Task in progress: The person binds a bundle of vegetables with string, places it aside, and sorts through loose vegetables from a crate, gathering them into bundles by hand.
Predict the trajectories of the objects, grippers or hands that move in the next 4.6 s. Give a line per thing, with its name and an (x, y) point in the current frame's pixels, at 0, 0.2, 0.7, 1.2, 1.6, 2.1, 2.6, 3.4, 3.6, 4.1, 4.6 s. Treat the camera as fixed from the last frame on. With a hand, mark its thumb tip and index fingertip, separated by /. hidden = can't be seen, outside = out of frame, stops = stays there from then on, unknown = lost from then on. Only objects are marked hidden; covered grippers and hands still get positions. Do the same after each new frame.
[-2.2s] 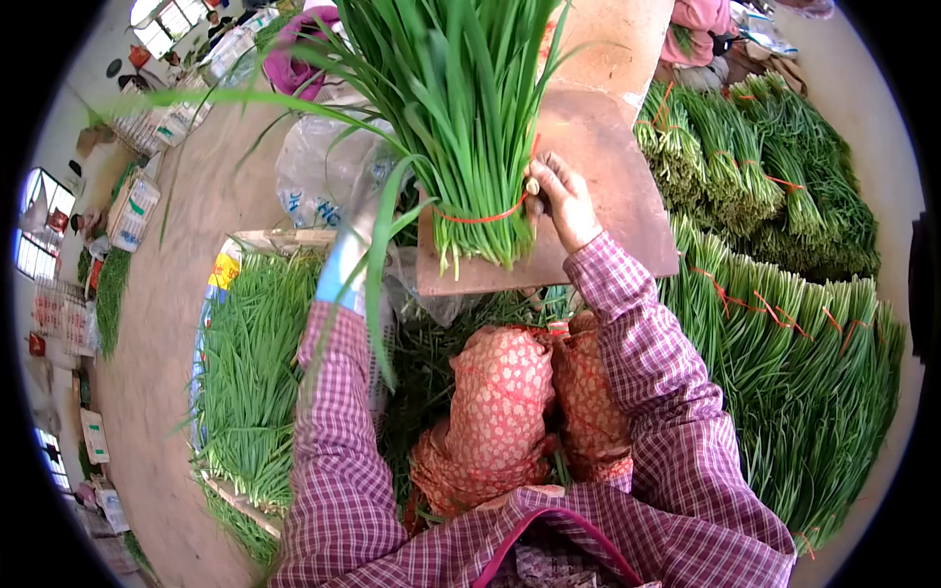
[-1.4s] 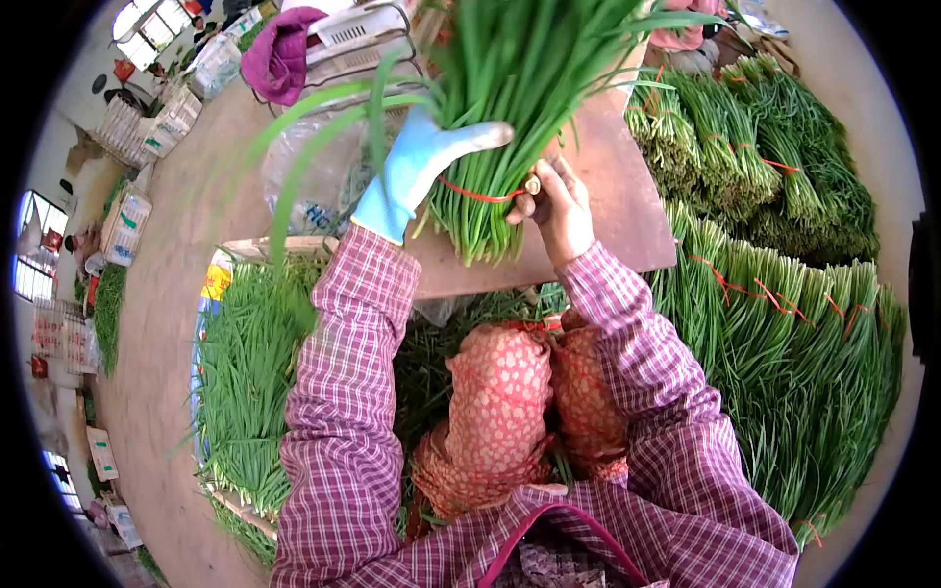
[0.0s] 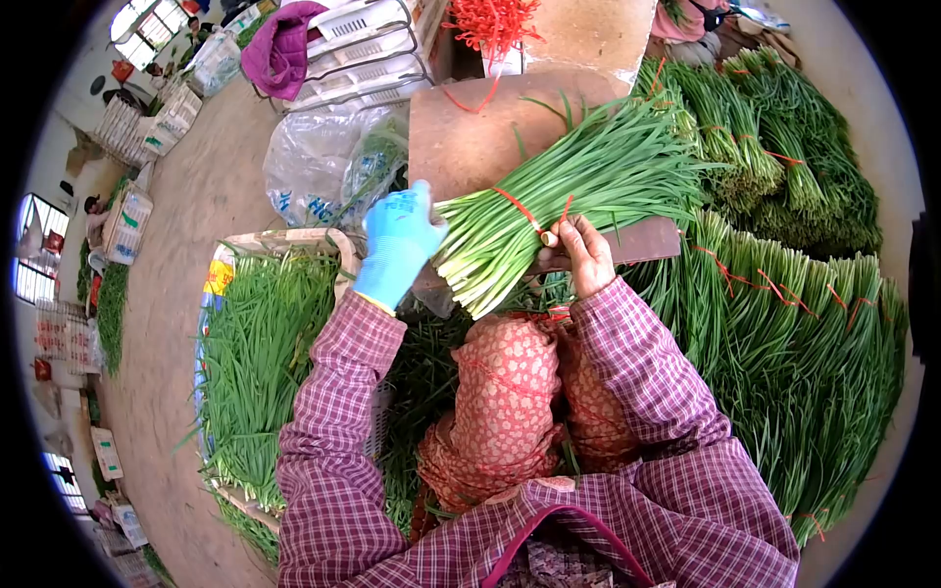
bundle of green chives tied with red string: (573, 185) (569, 184) (568, 184) (582, 170) (582, 193) (584, 189) (575, 189) (546, 184) (547, 188) (564, 191) (570, 194)
small knife with a round-ended handle: (550, 238) (548, 236) (549, 234) (508, 173) (510, 146) (478, 172) (522, 153) (536, 140) (525, 149) (517, 151) (522, 158)
left hand: (434, 216)/(420, 208) (368, 234)/(350, 220) (355, 288)/(347, 265) (472, 250)/(457, 172) (465, 242)/(457, 153) (485, 239)/(476, 179) (503, 242)/(482, 165) (344, 198)/(374, 180) (373, 192)/(418, 171) (464, 160)/(444, 116) (437, 243)/(431, 237)
right hand: (563, 220)/(553, 230) (564, 220)/(552, 230) (563, 217)/(553, 226) (515, 150)/(520, 158) (513, 129)/(503, 137) (482, 151)/(485, 142) (520, 132)/(515, 141) (534, 114)/(525, 123) (526, 124)/(518, 133) (522, 131)/(512, 136) (526, 136)/(517, 142)

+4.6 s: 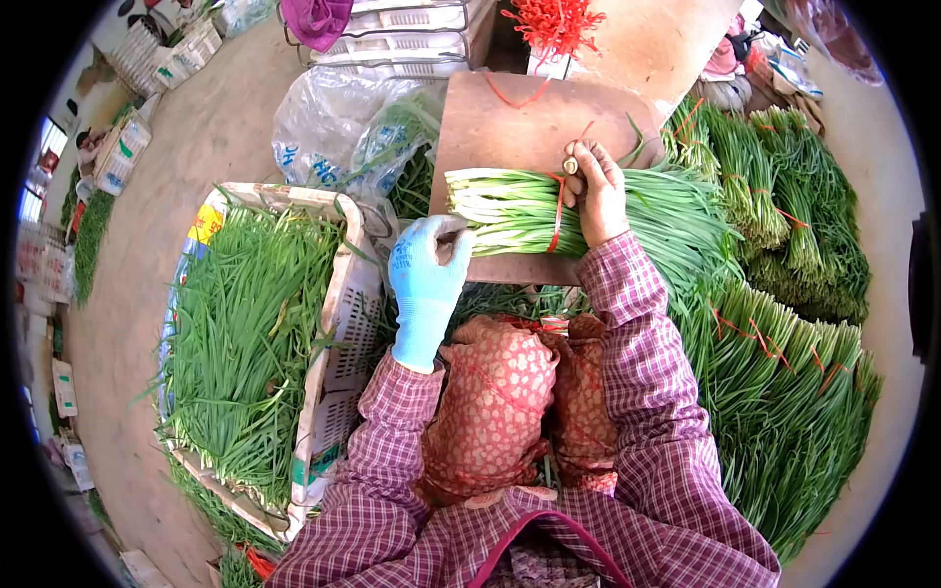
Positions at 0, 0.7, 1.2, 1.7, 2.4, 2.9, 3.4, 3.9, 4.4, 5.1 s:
bundle of green chives tied with red string: (610, 213) (614, 215) (617, 215) stops
left hand: (463, 234)/(457, 226) (474, 231)/(473, 223) (443, 212)/(435, 195) (471, 230)/(470, 218) (483, 197)/(461, 192) (473, 190)/(454, 190) (460, 176)/(425, 170) (475, 197)/(479, 183) (483, 184)/(486, 170) (497, 182)/(493, 164)

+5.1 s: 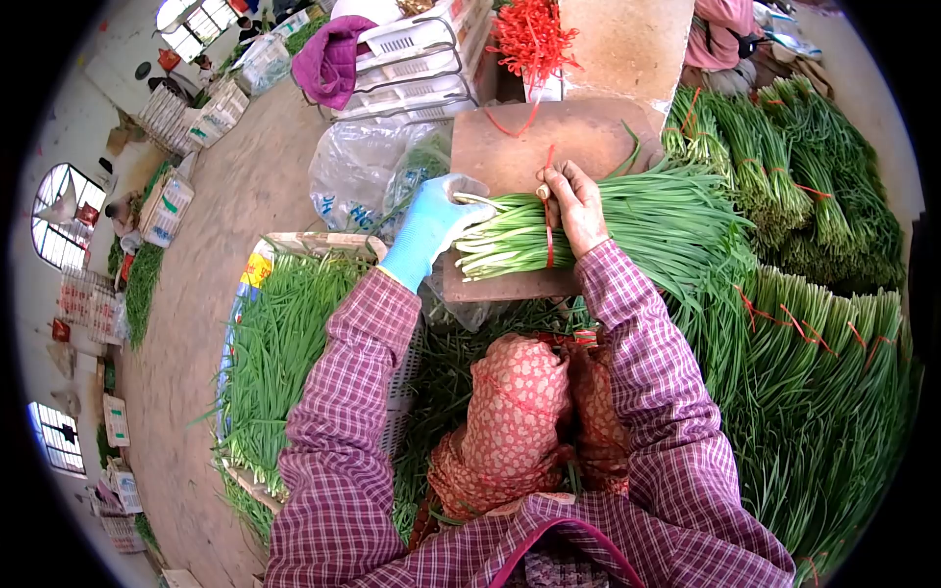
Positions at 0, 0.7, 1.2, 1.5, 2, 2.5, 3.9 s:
bundle of green chives tied with red string: (610, 222) (609, 222) (611, 222) (611, 222) (612, 220) (619, 223) (660, 225)
left hand: (489, 210)/(486, 194) (430, 214)/(429, 197) (437, 226)/(434, 220) (459, 246)/(453, 240) (541, 264)/(517, 172) (552, 270)/(529, 201) (564, 259)/(576, 197)
right hand: (549, 172)/(539, 180) (549, 172)/(540, 181) (550, 171)/(539, 180) (548, 172)/(539, 181) (555, 170)/(544, 178) (546, 170)/(539, 175) (619, 318)/(647, 279)

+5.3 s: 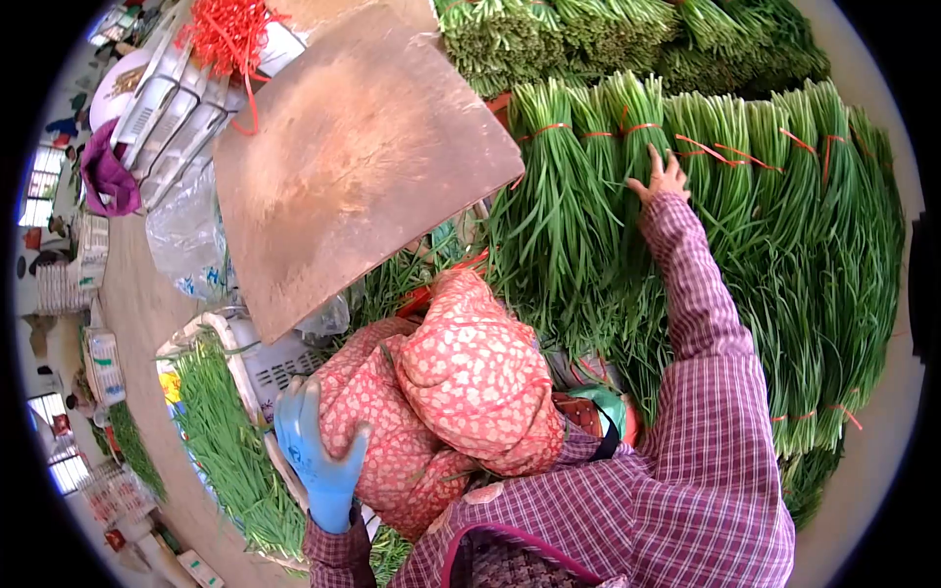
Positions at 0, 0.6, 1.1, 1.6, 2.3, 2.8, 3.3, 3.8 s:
length of red string: hidden hidden hidden hidden (414, 297) (351, 331) (205, 266) (178, 146)
left hand: (359, 426)/(312, 387) (348, 446)/(336, 431) (355, 453)/(338, 437) (354, 452)/(337, 435) (349, 445)/(333, 440) (337, 453)/(326, 451) (347, 512)/(329, 509) (338, 520)/(321, 517)
right hand: (629, 181)/(648, 141) (443, 266)/(443, 254) (410, 292)/(400, 279) (427, 291)/(423, 271) (438, 267)/(444, 256) (398, 286)/(397, 284) (288, 220)/(298, 218) (279, 54)/(292, 54)

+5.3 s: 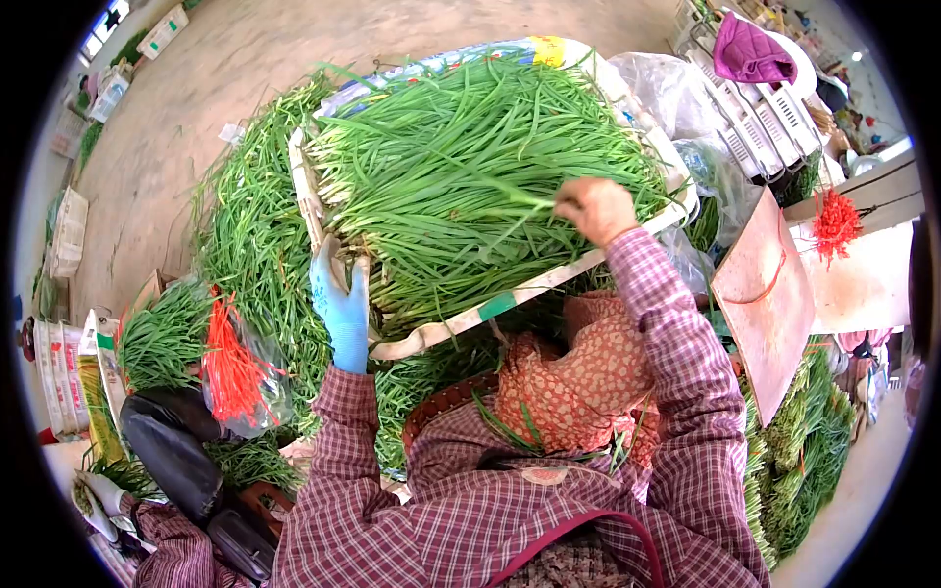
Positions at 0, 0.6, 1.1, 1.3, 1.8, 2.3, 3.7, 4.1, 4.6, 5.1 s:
small knife with a round-ended handle: hidden (751, 104) (648, 128) (602, 142) hidden hidden hidden hidden hidden hidden
untied bunch of green chives: hidden hidden hidden hidden (444, 261) (437, 260) (522, 168) (534, 171) (493, 196) (522, 196)
left hand: (361, 259)/(328, 239) (383, 252)/(377, 237) (541, 220)/(527, 206) (533, 206)/(519, 192) (319, 275)/(292, 263) (337, 268)/(299, 258) (453, 248)/(390, 166) (386, 187)/(352, 164) (402, 191)/(398, 178) (475, 148)/(471, 125)
right hand: (557, 211)/(563, 201) (776, 83)/(749, 74) (627, 155)/(635, 149) (583, 151)/(590, 139) (369, 217)/(369, 207) (384, 283)/(357, 216) (484, 169)/(490, 91) (499, 158)/(515, 89) (453, 187)/(464, 117) (482, 175)/(503, 102)

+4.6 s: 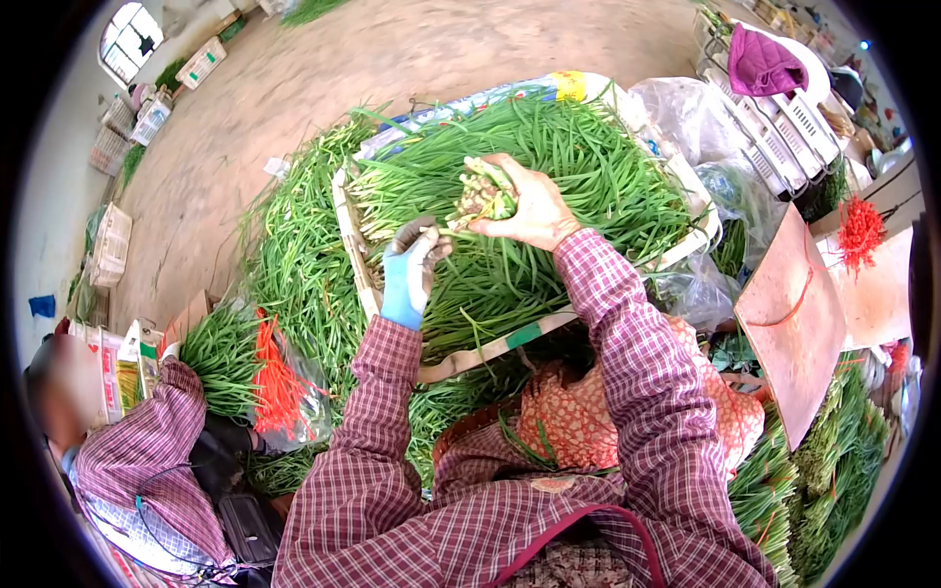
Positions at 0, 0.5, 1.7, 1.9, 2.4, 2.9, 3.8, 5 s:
untied bunch of green chives: (507, 235) (530, 236) (712, 322) (675, 332) (626, 325) (624, 323) (643, 326) (638, 334)
left hand: (431, 230)/(429, 218) (484, 195)/(483, 174) (704, 229)/(677, 191) (610, 314)/(620, 298) (604, 334)/(609, 324) (619, 365)/(625, 345) (568, 385)/(578, 365) (542, 396)/(555, 386)
right hand: (472, 229)/(480, 164) (496, 217)/(511, 151) (850, 259)/(833, 207) (786, 256)/(767, 220) (623, 366)/(646, 334) (607, 385)/(639, 348) (701, 299)/(710, 278) (697, 312)/(691, 290)

